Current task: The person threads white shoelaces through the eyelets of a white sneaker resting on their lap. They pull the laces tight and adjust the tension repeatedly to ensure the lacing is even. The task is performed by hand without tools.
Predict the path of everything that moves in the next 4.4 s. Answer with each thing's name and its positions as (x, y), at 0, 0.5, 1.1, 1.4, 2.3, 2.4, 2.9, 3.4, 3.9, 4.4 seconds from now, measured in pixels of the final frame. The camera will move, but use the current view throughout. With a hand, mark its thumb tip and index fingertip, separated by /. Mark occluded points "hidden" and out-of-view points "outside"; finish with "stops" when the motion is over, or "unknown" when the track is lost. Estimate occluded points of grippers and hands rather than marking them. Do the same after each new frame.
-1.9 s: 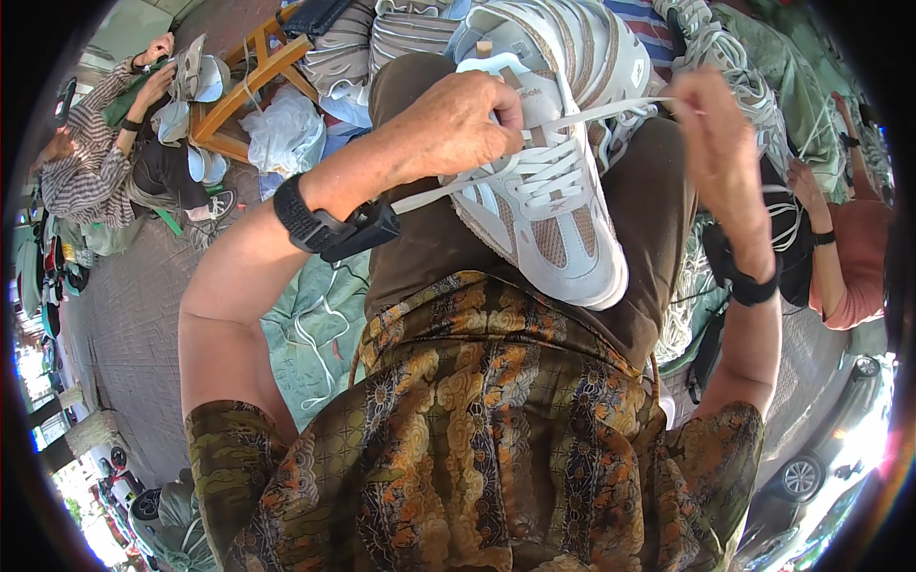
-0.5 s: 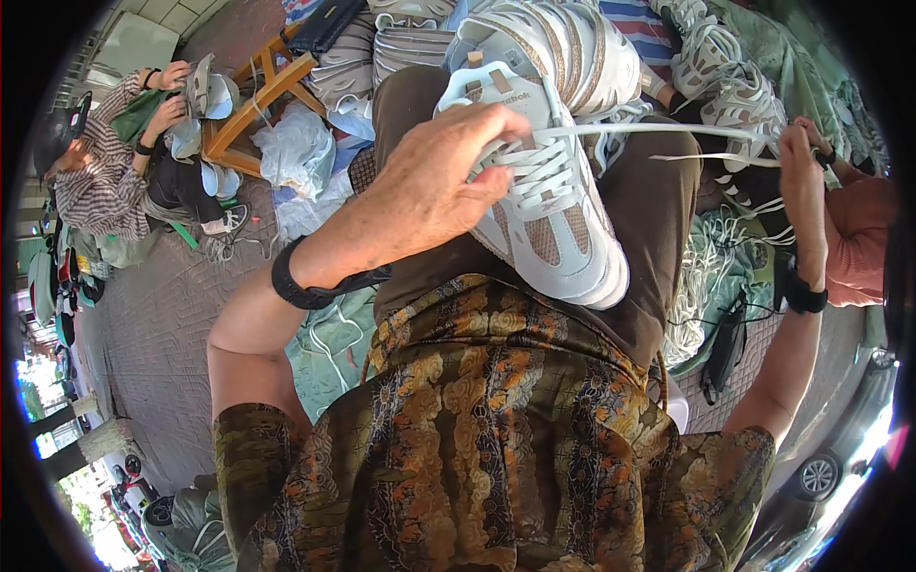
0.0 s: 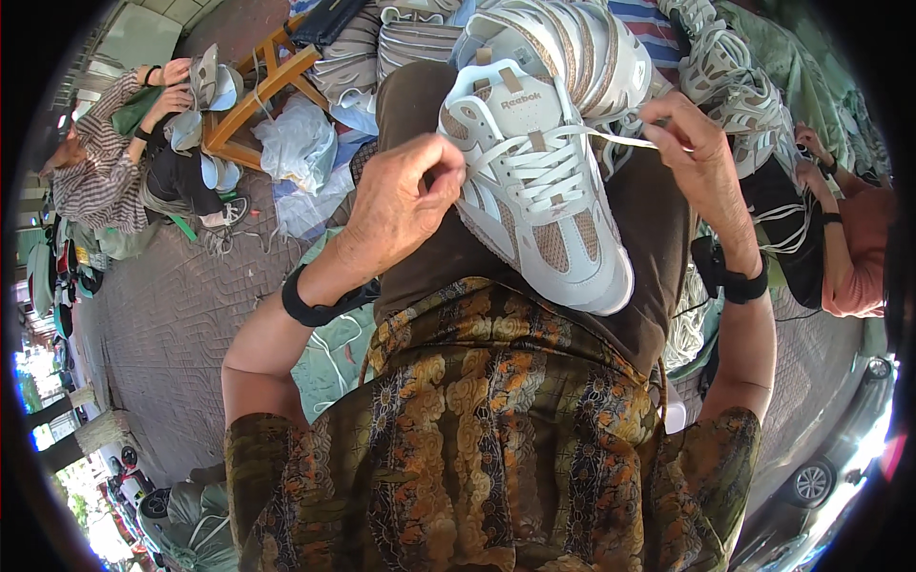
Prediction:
white shoelace: (538, 157) (532, 167) (536, 174) (534, 174) (539, 178) (538, 175) (537, 171) (540, 168) (544, 169) (540, 162)
left hand: (457, 178)/(455, 160) (487, 153)/(477, 147) (488, 169)/(456, 170) (492, 174)/(481, 177) (508, 168)/(491, 161) (510, 160)/(495, 153) (510, 164)/(510, 166) (515, 157)/(501, 153) (510, 153)/(506, 149) (467, 178)/(455, 176)
right hand: (653, 133)/(649, 116) (580, 148)/(583, 130) (587, 158)/(585, 150) (586, 155)/(589, 156) (573, 77)/(555, 73) (552, 66)/(528, 60) (624, 109)/(614, 100) (606, 85)/(582, 62) (644, 52)/(633, 43) (723, 94)/(716, 85)

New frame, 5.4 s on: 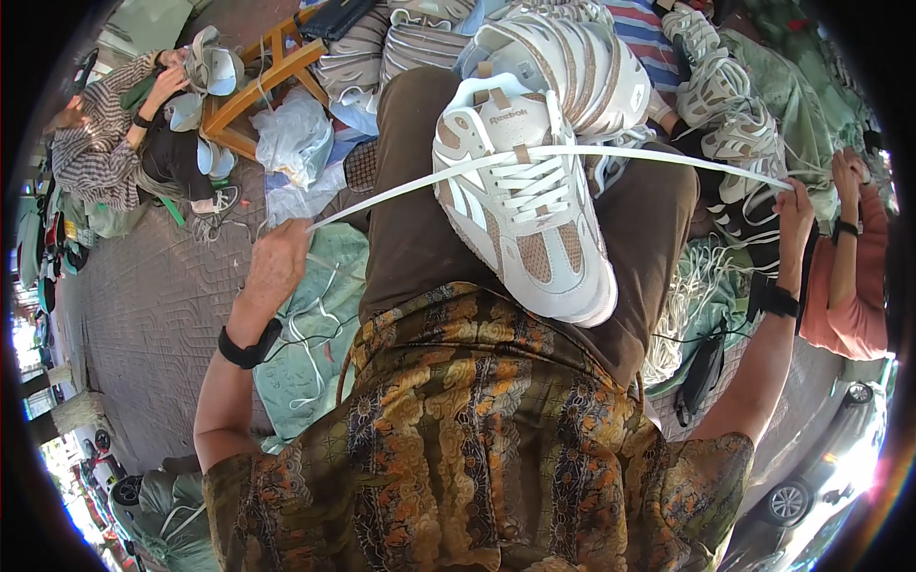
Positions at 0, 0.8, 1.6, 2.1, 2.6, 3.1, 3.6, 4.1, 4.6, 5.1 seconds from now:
white and tan sneaker: (524, 200) (524, 200) (526, 198) (524, 198) (526, 199) (530, 201) (530, 202) (531, 204) (531, 209) (540, 211)
white shoelace: (527, 169) (523, 166) (527, 176) (526, 176) (528, 178) (528, 178) (531, 180) (531, 185) (531, 191) (543, 192)
left hand: (304, 236)/(304, 234) (244, 298)/(246, 295) (436, 159)/(444, 147) (453, 165)/(468, 157) (452, 169)/(472, 153) (470, 182)/(480, 156) (479, 173)/(493, 142) (474, 166)/(486, 132) (473, 203)/(475, 167) (476, 198)/(470, 183)
right hand: (789, 190)/(782, 178) (788, 250)/(785, 242) (575, 146)/(578, 141) (577, 145)/(577, 138) (594, 148)/(578, 139) (588, 151)/(576, 144) (584, 148)/(574, 132) (588, 130)/(566, 108) (585, 161)/(558, 139) (572, 160)/(560, 150)

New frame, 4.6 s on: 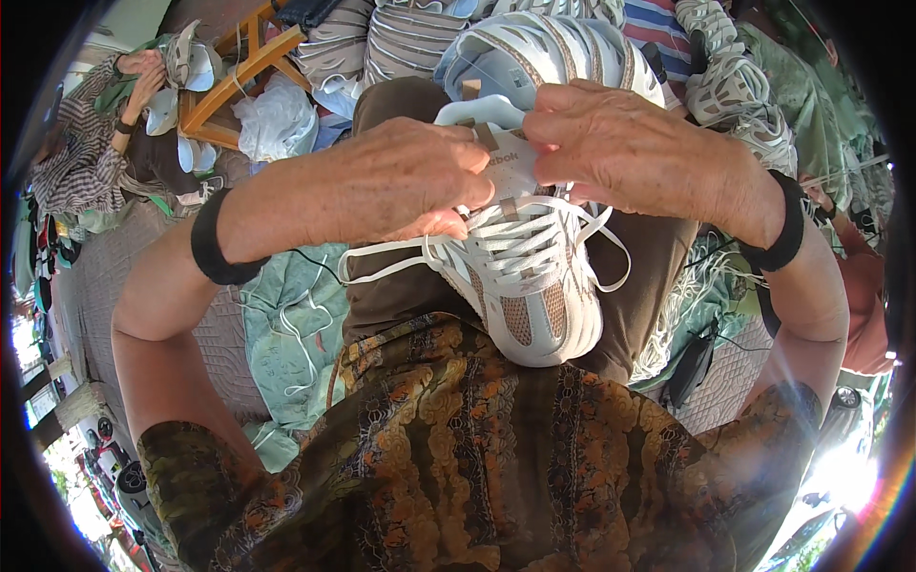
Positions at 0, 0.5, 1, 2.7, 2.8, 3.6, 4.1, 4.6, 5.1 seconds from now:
white and tan sneaker: (518, 240) (524, 243) (498, 243) (513, 230) (513, 230) (515, 241) (514, 230) (514, 230) (518, 243)
white shoelace: (517, 233) (530, 234) (500, 215) (511, 196) (512, 196) (518, 213) (513, 213) (499, 189) (513, 228)
left hand: (453, 242)/(455, 202) (457, 233)/(451, 214) (447, 202)/(436, 196) (456, 126)/(459, 110) (459, 153)/(459, 143) (474, 182)/(462, 174) (341, 225)/(332, 224) (272, 218)/(268, 213) (478, 235)/(465, 223)
right hand: (581, 192)/(553, 169) (567, 197)/(553, 185) (502, 169)/(504, 161) (603, 186)/(599, 171) (610, 175)/(604, 163) (635, 153)/(620, 146) (584, 162)/(580, 179) (572, 165)/(567, 155) (521, 180)/(519, 165)

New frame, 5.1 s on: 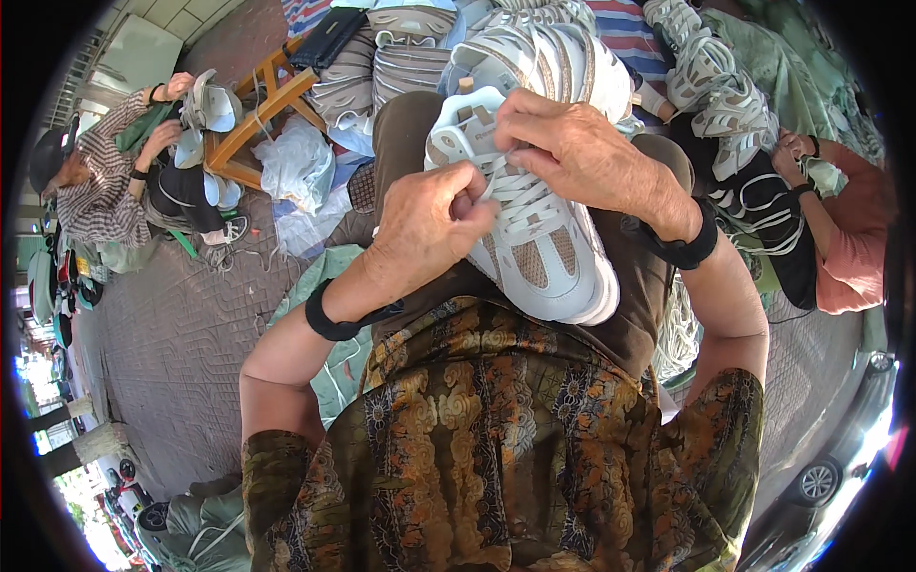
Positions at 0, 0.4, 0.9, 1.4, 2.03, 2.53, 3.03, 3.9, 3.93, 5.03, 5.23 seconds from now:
white shoelace: (515, 190) (513, 179) (521, 173) (519, 176) (519, 171) (514, 168) (514, 167) (514, 176) (513, 176) (526, 188) (536, 194)
left hand: (488, 207)/(475, 198) (460, 203)/(443, 210) (465, 195)/(465, 172) (440, 186)/(443, 175) (398, 181)/(402, 174) (280, 221)/(279, 219) (248, 271)/(248, 270) (401, 152)/(405, 143) (412, 147)/(416, 138) (461, 178)/(466, 164) (463, 177)/(480, 157)
right hand: (517, 152)/(512, 138) (542, 121)/(554, 116) (712, 75)/(715, 74) (589, 135)/(574, 106) (665, 126)/(654, 114) (773, 159)/(773, 150) (772, 221)/(773, 224) (601, 130)/(593, 133) (594, 131)/(585, 131) (559, 141)/(563, 143) (572, 151)/(569, 147)

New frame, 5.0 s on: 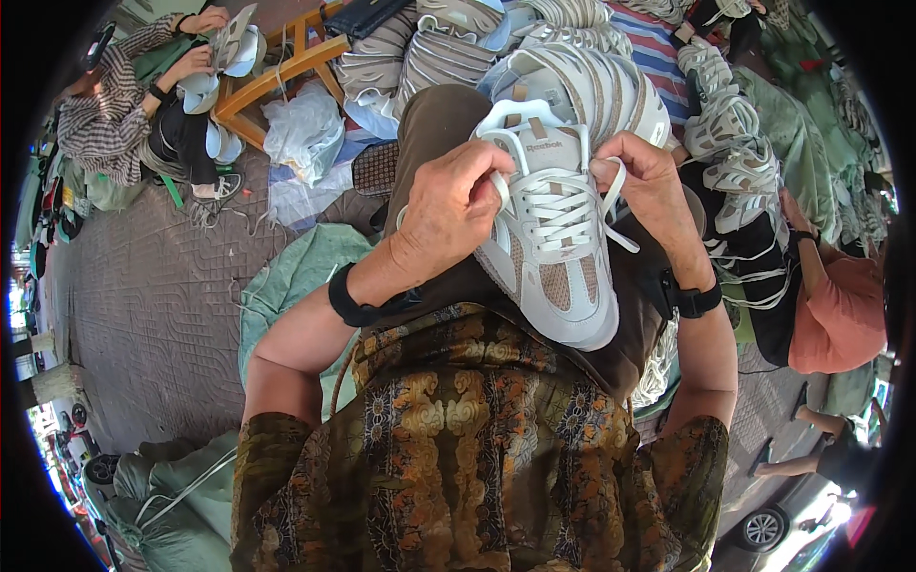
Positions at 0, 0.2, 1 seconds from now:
white and tan sneaker: (551, 226) (565, 236) (533, 218)
white shoelace: (555, 204) (563, 213) (515, 184)
left hand: (496, 181)/(505, 167) (497, 180)/(517, 164) (463, 157)/(482, 152)
right hand: (595, 167)/(597, 170) (604, 178)/(603, 175) (556, 146)/(534, 133)

